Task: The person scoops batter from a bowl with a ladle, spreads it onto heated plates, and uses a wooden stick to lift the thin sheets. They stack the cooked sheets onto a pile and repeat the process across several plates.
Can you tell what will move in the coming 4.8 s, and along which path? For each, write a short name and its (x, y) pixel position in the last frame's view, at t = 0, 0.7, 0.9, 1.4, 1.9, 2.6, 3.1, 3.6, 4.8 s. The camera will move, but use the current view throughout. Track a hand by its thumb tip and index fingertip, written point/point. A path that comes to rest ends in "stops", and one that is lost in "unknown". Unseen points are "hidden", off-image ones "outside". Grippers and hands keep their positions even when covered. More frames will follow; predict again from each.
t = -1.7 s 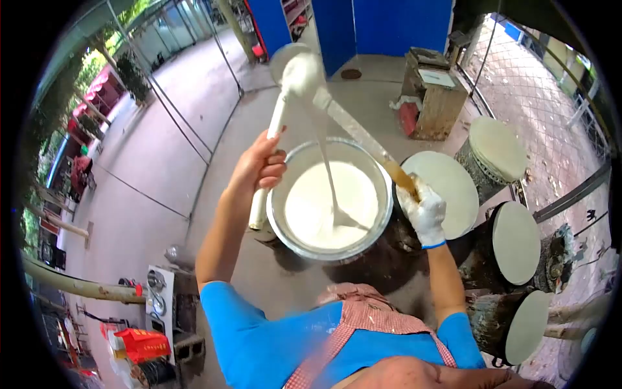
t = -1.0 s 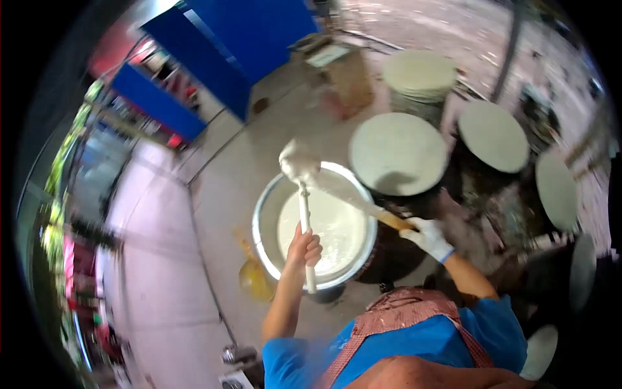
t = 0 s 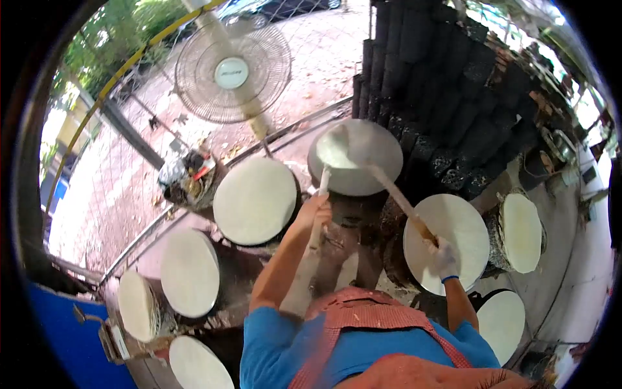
metal ladle with white handle: (325, 179) (344, 121) (328, 115) (301, 163) (292, 162) (280, 185) (276, 194) (266, 204) (238, 226)
long flat wooden stick: (401, 201) (375, 158) (371, 141) (364, 140) (366, 153) (357, 138) (349, 155) (354, 165) (327, 189)
left hand: (325, 193)/(321, 198) (340, 140)/(340, 122) (324, 140)/(320, 124) (293, 187)/(292, 172) (293, 187)/(290, 180) (287, 204)/(284, 201) (285, 213)/(281, 209) (278, 223)/(274, 221) (234, 252)/(239, 238)
right hand: (430, 243)/(432, 241) (381, 184)/(387, 184) (372, 165)/(375, 167) (367, 160)/(371, 161) (379, 170)/(379, 172) (379, 155)/(379, 156) (379, 171)/(378, 171) (387, 167)/(384, 166) (331, 216)/(338, 215)

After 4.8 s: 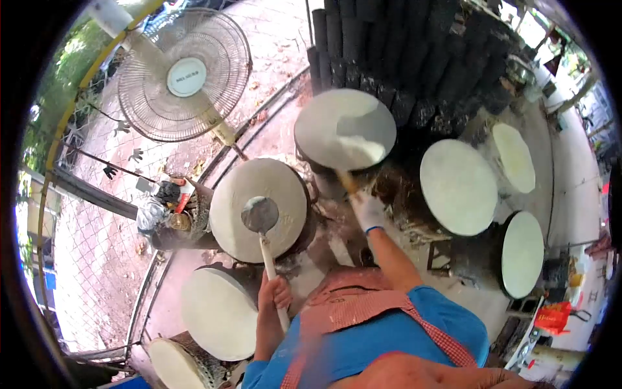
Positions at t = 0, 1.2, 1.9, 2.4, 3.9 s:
metal ladle with white handle: (265, 248) (290, 219) (280, 221) (295, 170) (334, 237)
long flat wooden stick: (340, 170) (387, 95) (378, 137) (385, 135) (414, 155)
left hand: (276, 278)/(272, 260) (300, 249)/(301, 235) (288, 248)/(292, 235) (298, 179)/(295, 188) (325, 249)/(326, 259)
right hand: (356, 197)/(360, 193) (395, 119)/(393, 124) (393, 157)/(395, 157) (401, 157)/(403, 154) (417, 195)/(422, 200)

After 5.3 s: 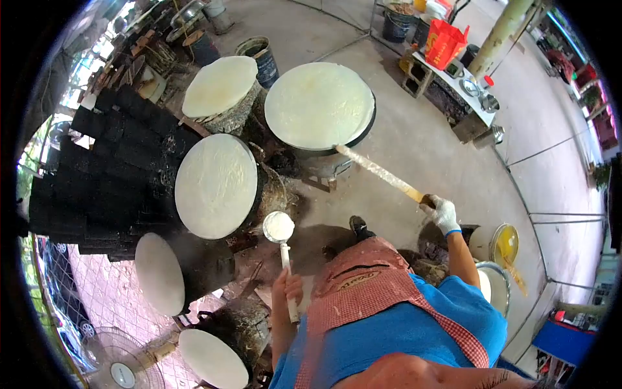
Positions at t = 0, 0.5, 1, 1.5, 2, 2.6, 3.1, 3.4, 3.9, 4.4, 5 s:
metal ladle with white handle: (285, 255) (308, 250) (332, 271) (317, 264) (277, 276) (261, 272) (247, 251) (260, 266) (284, 329) (356, 371) (338, 385)
long flat wooden stick: (385, 175) (333, 156) (316, 143) (264, 82) (210, 37) (150, 41) (250, 38) (252, 46) (165, 107) (251, 378) outside
thin round cooked sheet: (319, 105) (319, 104) (316, 102) (299, 79) (262, 40) (233, 58) (218, 87) (219, 89) (200, 112) (200, 112) hidden
left hand: (285, 269)/(295, 261) (314, 264)/(320, 254) (337, 282)/(338, 265) (327, 276)/(327, 259) (288, 288)/(288, 273) (277, 283)/(278, 274) (261, 261)/(258, 243) (277, 279)/(272, 264) (295, 329)/(291, 323) (363, 365)/(355, 367) (342, 378)/(333, 381)
right hand: (423, 205)/(426, 197) (368, 127)/(358, 120) (351, 97)/(346, 91) (326, 44)/(321, 39) outside (202, 11)/(205, 9) (246, 65)/(250, 68) (254, 74)/(259, 78) (218, 112)/(215, 106) (249, 354)/(242, 348) (263, 372)/(259, 376)

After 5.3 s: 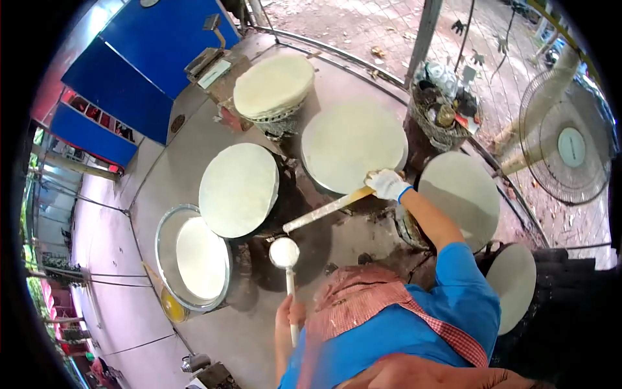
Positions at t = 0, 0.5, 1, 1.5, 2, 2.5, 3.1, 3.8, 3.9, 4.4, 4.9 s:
metal ladle with white handle: (290, 280) (268, 282) (240, 277) (237, 264) (236, 254) (238, 256) (238, 251) (190, 287) (194, 287) (189, 298) (73, 295)
long flat wooden stick: (328, 208) (326, 81) (263, 45) outside (323, 56) (316, 43) (255, 81) (193, 227) (184, 250) (193, 277) (92, 242)
thin round cooked sheet: (354, 147) (351, 111) (347, 66) (268, 35) (271, 87) stops
left hand: (288, 296)/(295, 288) (271, 297)/(274, 288) (243, 289)/(243, 281) (241, 275)/(242, 267) (242, 267)/(244, 253) (244, 270)/(247, 256) (242, 264)/(245, 252) (196, 294)/(199, 296) (199, 291)/(204, 296) (186, 291)/(188, 296) (81, 302)/(79, 294)
right hand: (375, 190)/(370, 182) (387, 96)/(385, 90) (322, 28)/(322, 24) outside (306, 86)/(308, 88) (310, 71)/(317, 74) (290, 94)/(293, 91) (209, 212)/(212, 205) (194, 239)/(201, 232) (205, 277)/(212, 269) (122, 253)/(119, 243)

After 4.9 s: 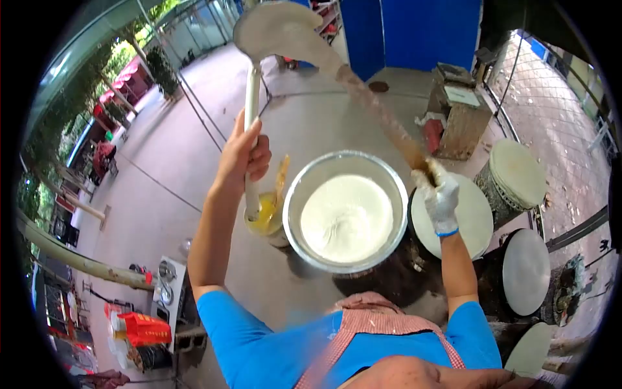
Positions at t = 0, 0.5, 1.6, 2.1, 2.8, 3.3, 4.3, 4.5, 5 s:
metal ladle with white handle: (253, 95) (326, 172) (546, 271) (548, 245) (488, 252) (495, 258) (467, 279) (463, 282) (452, 288)
long flat wooden stick: (374, 105) (388, 205) (551, 310) (541, 296) (546, 282) (544, 278) (551, 270) (531, 274) (529, 287)
left hand: (260, 120)/(262, 110) (318, 199)/(323, 186) (540, 282)/(540, 277) (537, 257)/(547, 243) (474, 265)/(482, 250) (483, 276)/(486, 261) (458, 303)/(461, 287) (454, 307)/(454, 293) (443, 314)/(444, 301)
right hand: (415, 173)/(421, 161) (413, 250)/(417, 245) (531, 347)/(537, 344) (529, 317)/(530, 318) (533, 301)/(532, 302) (533, 300)/(532, 298) (550, 293)/(548, 290) (536, 305)/(533, 302) (542, 312)/(539, 310)

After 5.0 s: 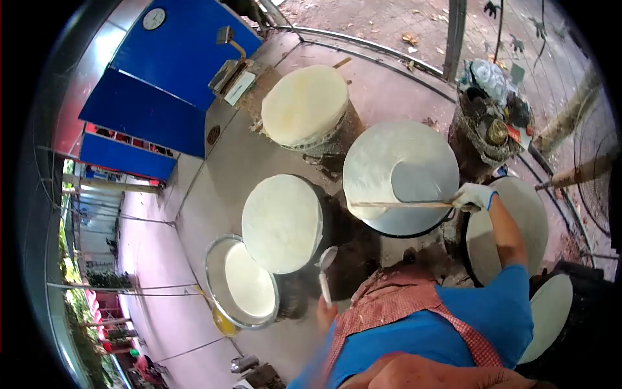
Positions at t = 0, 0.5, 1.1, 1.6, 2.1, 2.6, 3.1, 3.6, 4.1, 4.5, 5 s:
metal ladle with white handle: (324, 280) (311, 288) (293, 299) (290, 304) (315, 304) (333, 288) (318, 290) (312, 274) (343, 215) (336, 256) (367, 299)
long flat wooden stick: (401, 204) (435, 226) (406, 245) (405, 229) (387, 238) (449, 195) (448, 214) (428, 196) (446, 209) (387, 234) (461, 264)
left hand: (335, 306)/(327, 295) (317, 313)/(313, 300) (294, 324)/(292, 307) (293, 329)/(295, 312) (310, 329)/(317, 315) (328, 316)/(333, 300) (318, 312)/(318, 309) (309, 290)/(316, 280) (351, 227)/(347, 226) (334, 268)/(341, 268) (353, 308)/(369, 309)
right hand: (454, 205)/(450, 204) (482, 247)/(480, 244) (409, 290)/(416, 284) (400, 265)/(407, 259) (406, 278)/(413, 273) (449, 229)/(454, 223) (446, 234)/(442, 229) (439, 223)/(443, 218) (446, 252)/(452, 246) (408, 284)/(417, 278) (439, 320)/(447, 315)

